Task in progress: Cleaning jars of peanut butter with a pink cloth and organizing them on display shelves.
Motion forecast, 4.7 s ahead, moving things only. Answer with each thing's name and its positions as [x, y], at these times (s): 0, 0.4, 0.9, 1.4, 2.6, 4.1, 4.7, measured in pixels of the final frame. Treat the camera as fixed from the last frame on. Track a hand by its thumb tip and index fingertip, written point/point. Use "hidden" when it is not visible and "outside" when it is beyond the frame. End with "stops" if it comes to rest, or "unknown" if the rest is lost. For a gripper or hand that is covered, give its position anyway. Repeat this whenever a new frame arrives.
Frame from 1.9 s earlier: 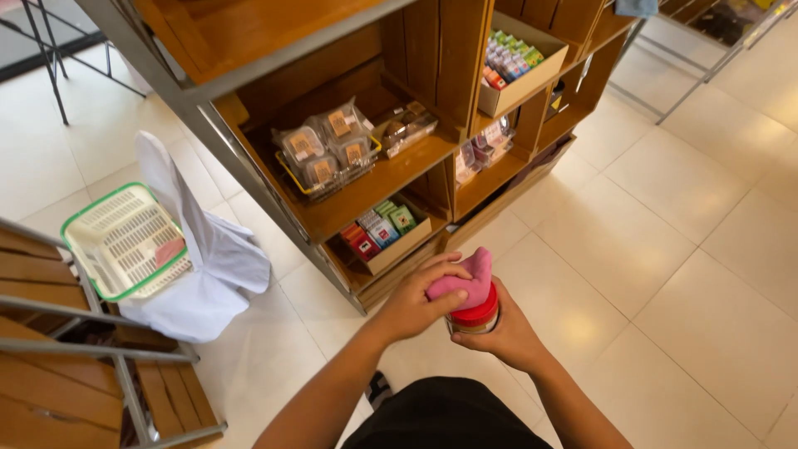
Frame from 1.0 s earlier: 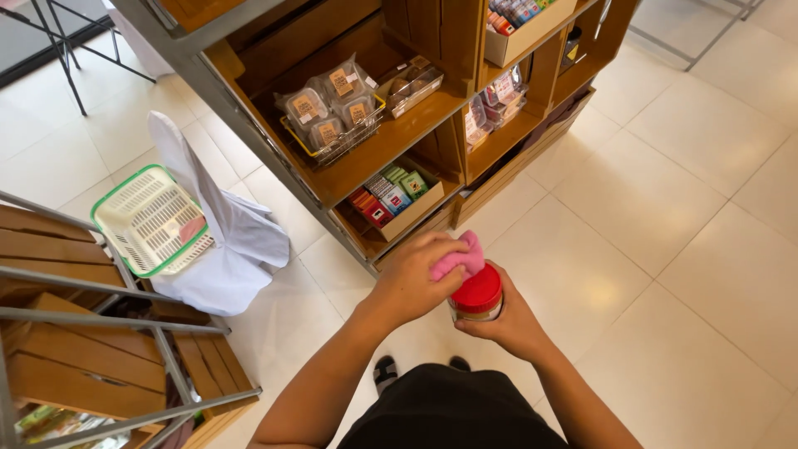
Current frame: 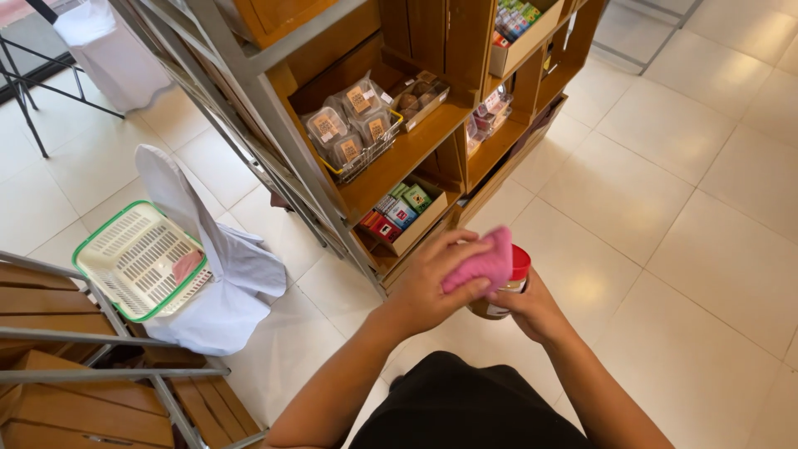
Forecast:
pink cloth: [483, 264] [487, 248] [495, 252] [482, 237] [538, 241] [448, 151] outside
red-lidded peanut butter jar: [505, 282] [518, 255] [534, 248] [533, 255] [586, 240] [495, 51] outside
left hand: [482, 276]/[479, 240] [487, 263]/[479, 226] [503, 273]/[489, 230] [492, 253]/[483, 214] [535, 249]/[531, 216] [448, 153]/[441, 118] [409, 8]/outside
right hand: [492, 293]/[489, 254] [522, 256]/[507, 233] [554, 238]/[519, 225] [566, 247]/[521, 232] [587, 253]/[580, 218] [481, 95]/[480, 32] outside

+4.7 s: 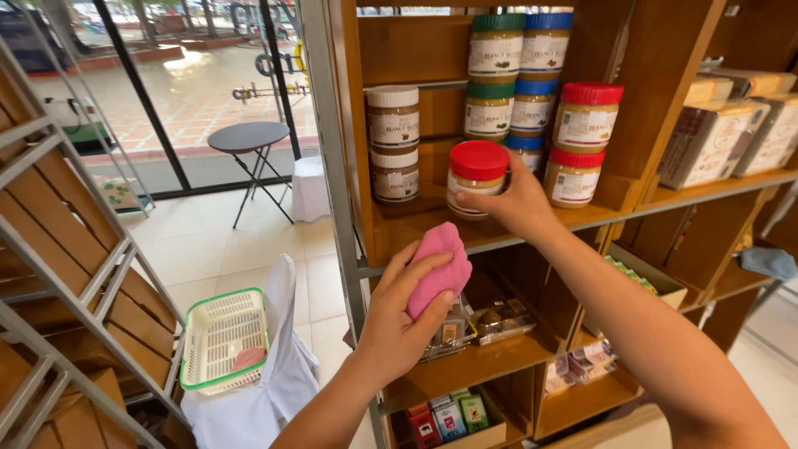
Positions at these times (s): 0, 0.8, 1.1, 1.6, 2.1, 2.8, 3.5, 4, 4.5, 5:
pink cloth: [439, 268] [454, 247] [452, 237] [449, 264] [462, 325] [445, 363] [495, 438] outside outside outside
red-lidded peanut butter jar: [475, 180] [450, 175] [451, 171] [439, 172] [439, 172] [439, 172] [439, 172] hidden hidden hidden
red-lidded peanut butter jar: [586, 117] [586, 117] [586, 117] [586, 117] [576, 111] [573, 293] outside outside outside outside
left hand: [450, 296]/[448, 256] [467, 268]/[461, 232] [464, 259]/[457, 225] [462, 287]/[454, 251] [471, 345]/[466, 308] [450, 380]/[445, 341] outside/[503, 415] outside outside outside
right hand: [460, 199]/[480, 151] [465, 189]/[470, 165] [452, 210]/[443, 183] [470, 194]/[469, 171] [556, 130]/[611, 91] [570, 330]/[586, 277] outside outside outside outside

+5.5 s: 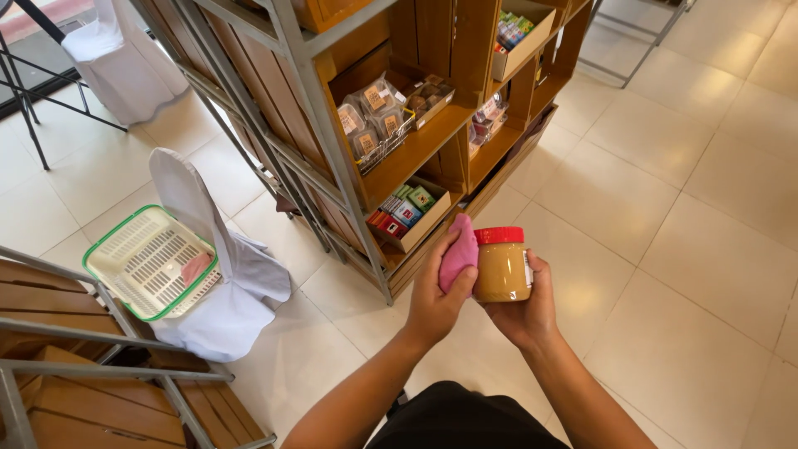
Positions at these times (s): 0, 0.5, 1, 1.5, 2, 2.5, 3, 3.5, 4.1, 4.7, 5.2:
pink cloth: [458, 254] [471, 248] [481, 236] [516, 246] [528, 260] [561, 293] [560, 281] [539, 219] [460, 100] outside outside
red-lidded peanut butter jar: [501, 264] [511, 257] [523, 262] [541, 258] [542, 266] [575, 276] [616, 243] [552, 163] [486, 0] outside outside
left hand: [470, 265]/[458, 229] [480, 260]/[470, 226] [492, 252]/[487, 220] [518, 259]/[514, 228] [531, 276]/[529, 245] [558, 312]/[575, 292] [566, 284]/[556, 255] [531, 208]/[536, 184] [458, 101]/[449, 70] outside outside
right hand: [533, 251]/[494, 245] [534, 245]/[497, 243] [555, 245]/[509, 242] [572, 240]/[526, 240] [571, 244]/[526, 246] [612, 253]/[550, 253] [657, 238]/[597, 221] [579, 174]/[552, 144] [490, 40]/outside outside outside

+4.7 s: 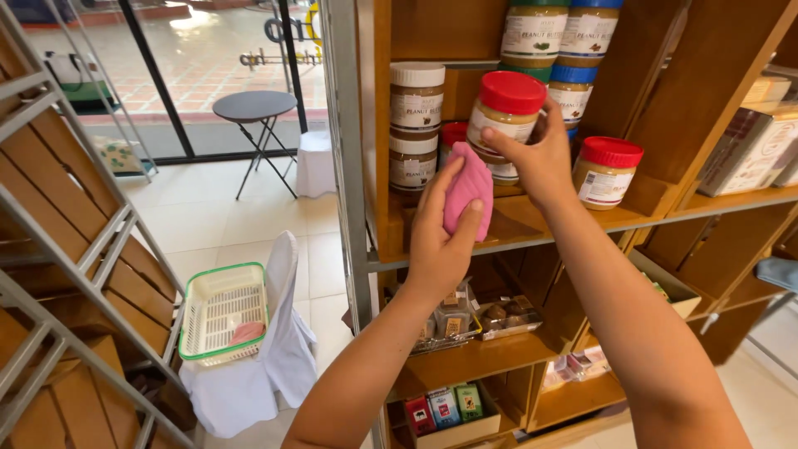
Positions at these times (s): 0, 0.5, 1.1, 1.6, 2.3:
pink cloth: [468, 191] [468, 169] [469, 176] [473, 179] [516, 297]
red-lidded peanut butter jar: [505, 115] [480, 108] [480, 103] [483, 96] [483, 96]
left hand: [478, 204]/[462, 161] [475, 181]/[461, 143] [474, 187]/[464, 150] [479, 196]/[465, 161] [519, 309]/[509, 273]
right hand: [488, 135]/[523, 93] [470, 134]/[505, 83] [494, 126]/[508, 96] [489, 146]/[486, 130] [591, 177]/[655, 126]

